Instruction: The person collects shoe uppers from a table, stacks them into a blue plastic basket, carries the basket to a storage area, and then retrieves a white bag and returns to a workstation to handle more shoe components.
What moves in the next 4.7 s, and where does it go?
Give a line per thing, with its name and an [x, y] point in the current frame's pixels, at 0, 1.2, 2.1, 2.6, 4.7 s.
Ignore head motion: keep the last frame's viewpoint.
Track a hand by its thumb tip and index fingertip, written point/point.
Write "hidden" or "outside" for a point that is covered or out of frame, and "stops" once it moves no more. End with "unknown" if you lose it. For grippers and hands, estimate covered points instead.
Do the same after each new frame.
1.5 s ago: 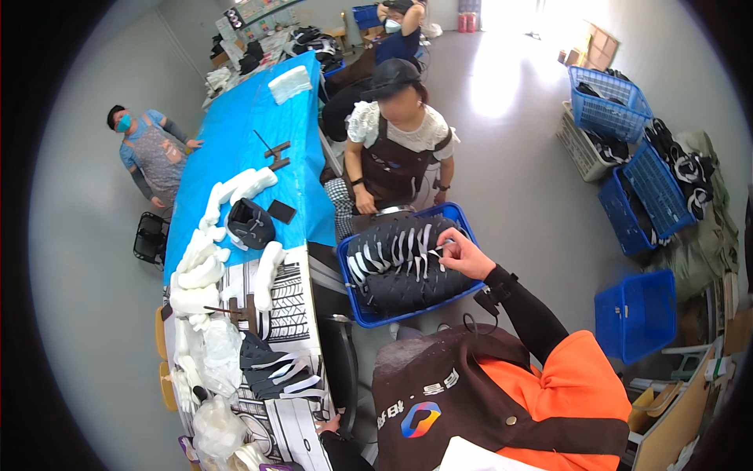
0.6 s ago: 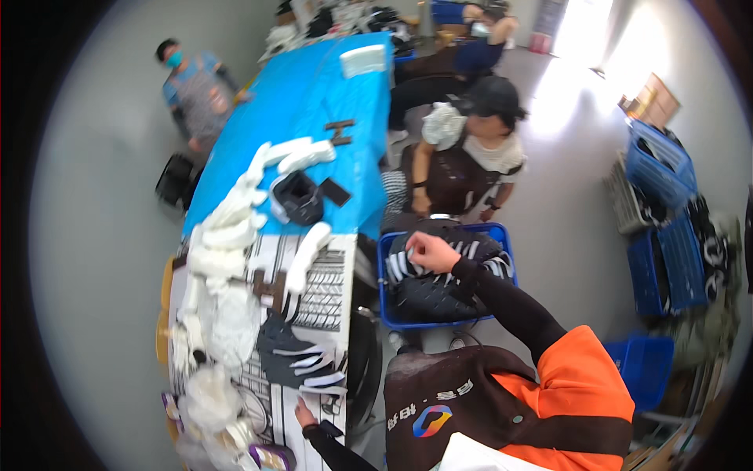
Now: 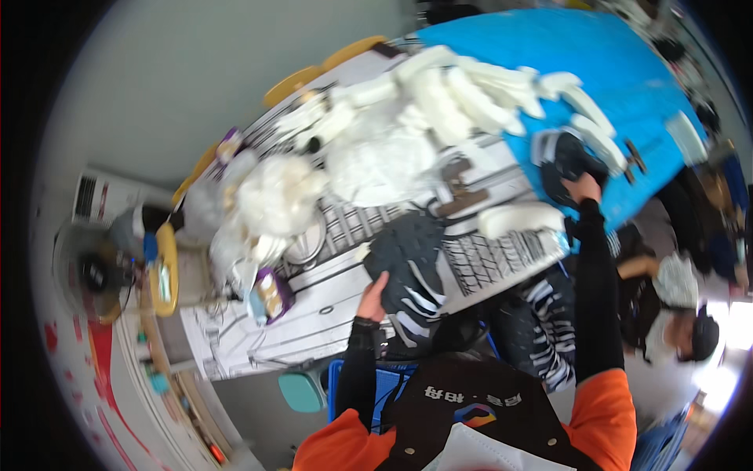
stack of dark gray shoe uppers with white trim: [408, 271] [430, 416] [543, 398] [549, 386] [606, 373]
stack of dark gray shoe uppers with wide white trim: [567, 165] [646, 371] outside [571, 442] [607, 382]
blue basket filled with rows of shoe uppers: [535, 330] [535, 330] [535, 330] [535, 330] [574, 345]
left hand: [384, 275]/[395, 273] [386, 438]/[398, 419] [539, 402]/[555, 395] [558, 374]/[560, 377] [592, 392]/[586, 388]
right hand: [564, 180]/[577, 178] [645, 450]/[665, 444] outside [587, 454]/[595, 446] [592, 423]/[592, 421]

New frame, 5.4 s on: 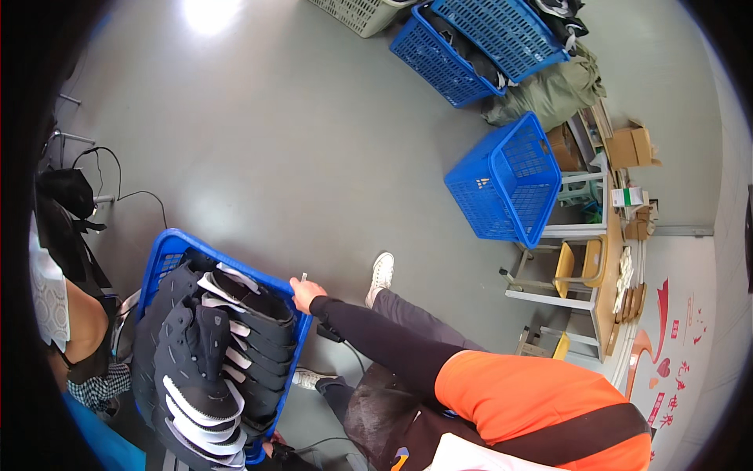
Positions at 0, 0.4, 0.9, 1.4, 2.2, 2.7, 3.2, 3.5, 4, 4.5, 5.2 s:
stack of dark gray shoe uppers with white trim: [191, 438] [228, 416] [199, 219] [230, 122] [264, 169] [210, 39] outside outside hidden hidden hidden
stack of dark gray shoe uppers with wide white trim: [200, 365] [246, 328] [304, 195] [314, 146] [375, 194] [297, 75] [233, 5] outside outside outside outside
blue basket filled with rows of shoe uppers: [220, 353] [249, 313] [273, 200] [297, 147] [313, 177] [260, 85] [218, 23] outside outside outside outside
left hand: [269, 414]/[271, 408] [276, 401]/[276, 394] [228, 305]/[224, 303] [269, 235]/[279, 231] [302, 271]/[290, 261] [224, 165]/[215, 164] [166, 82]/[161, 84] [172, 47]/[166, 50] [184, 8]/[179, 11] outside outside
right hand: [295, 297]/[298, 288] [348, 260]/[352, 251] [392, 231]/[401, 227] [385, 214]/[391, 217] [416, 238]/[419, 237] [352, 136]/[358, 146] [270, 65]/[278, 74] [267, 34]/[275, 39] [265, 2]/[273, 7] outside outside

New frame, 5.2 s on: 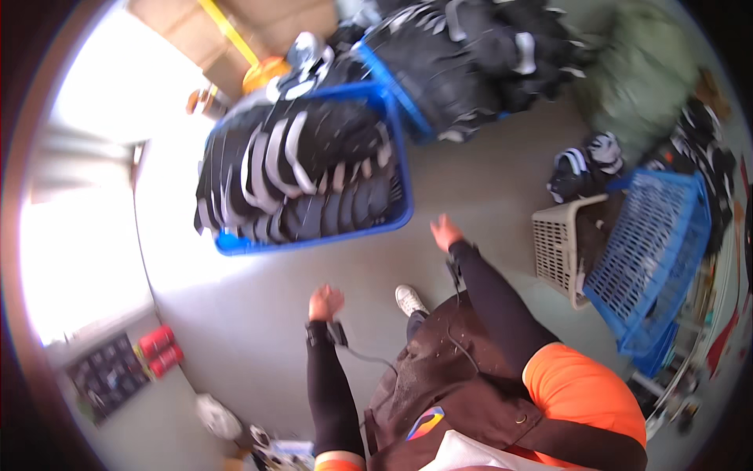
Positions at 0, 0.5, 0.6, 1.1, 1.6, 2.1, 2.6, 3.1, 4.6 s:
empty blue basket with yellow label: [684, 259] [684, 259] [684, 259] [684, 259] [684, 259] [684, 259] [684, 259] [691, 231] [661, 355]
left hand: [320, 293]/[324, 293] [406, 375]/[405, 381] [483, 360]/[480, 364] [672, 391]/[667, 387] [682, 394]/[677, 392] [704, 332]/[701, 332] [705, 286]/[702, 285] [686, 289]/[682, 291] [654, 326]/[651, 329]
right hand: [429, 223]/[440, 219] [590, 381]/[590, 377] [591, 410]/[592, 408] outside [613, 420]/[610, 422] [680, 352]/[678, 351] [701, 284]/[698, 285] [688, 251]/[687, 250] [638, 371]/[636, 374]

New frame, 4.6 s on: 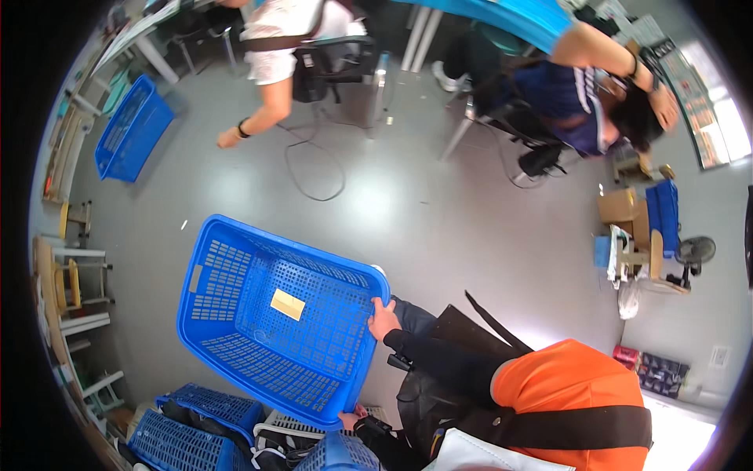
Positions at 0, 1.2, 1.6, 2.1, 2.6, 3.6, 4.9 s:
empty blue basket with yellow label: [284, 318] [586, 252] [593, 210] [570, 213] stops
empty blue plastic basket: [133, 130] [133, 130] [133, 130] [133, 130] [133, 130] [110, 110] [173, 88]
left hand: [338, 408]/[348, 406] [566, 316]/[560, 317] [572, 258]/[563, 263] [490, 378]/[498, 378] [361, 409]/[355, 396] [120, 162]/[115, 159] [200, 158]/[208, 152]
right hand: [375, 319]/[376, 301] [595, 328]/[599, 328] [603, 272]/[606, 270] [566, 311]/[567, 312] [476, 241]/[473, 241] [344, 333]/[348, 330] [310, 277]/[312, 279]

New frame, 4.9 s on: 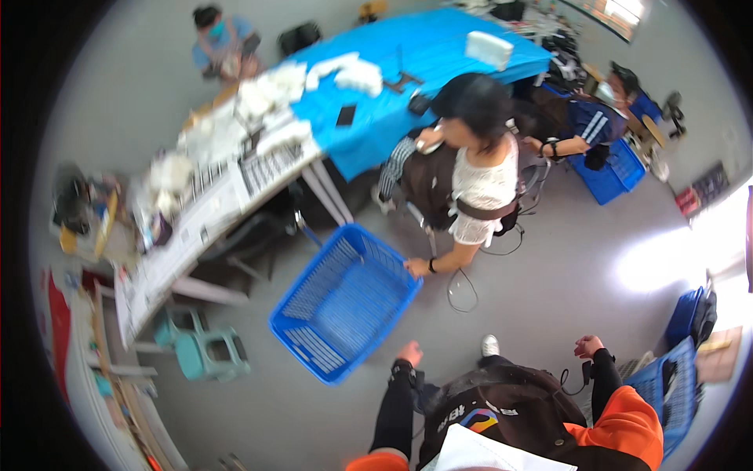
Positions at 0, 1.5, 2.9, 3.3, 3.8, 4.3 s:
left hand: [424, 348]/[419, 339] [637, 209]/[633, 211] [692, 169]/[691, 171] [704, 166]/[702, 166] [687, 152]/[683, 150] [666, 118]/[661, 117]
right hand: [579, 345]/[577, 345] [582, 363]/[578, 364] [659, 303]/[657, 302] [667, 300]/[665, 301] [669, 181]/[667, 182] [640, 142]/[638, 144]

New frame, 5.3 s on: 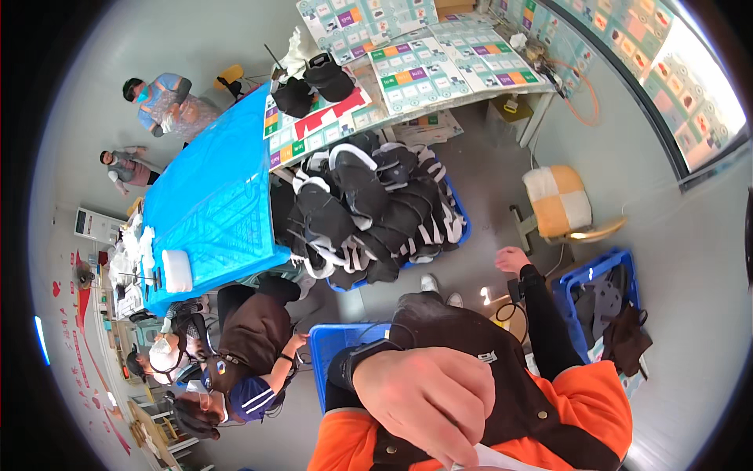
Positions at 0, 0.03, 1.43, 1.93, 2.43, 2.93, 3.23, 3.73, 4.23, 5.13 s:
left hand: outside/[460, 459] [424, 466]/[465, 449] [667, 115]/[628, 75] [543, 216]/[533, 194] [487, 287]/[477, 270] [633, 431]/[633, 426] [655, 401]/[652, 398] [593, 384]/[590, 381] [573, 397]/[563, 404] [513, 454]/[500, 457]
right hand: [500, 252]/[497, 253] [500, 248]/[498, 249] [492, 185]/[494, 188] [479, 188]/[481, 191] [451, 184]/[450, 188] [458, 225]/[457, 232] [471, 238]/[470, 245] [482, 253]/[481, 258] [490, 325]/[485, 329] [321, 395]/[296, 390]

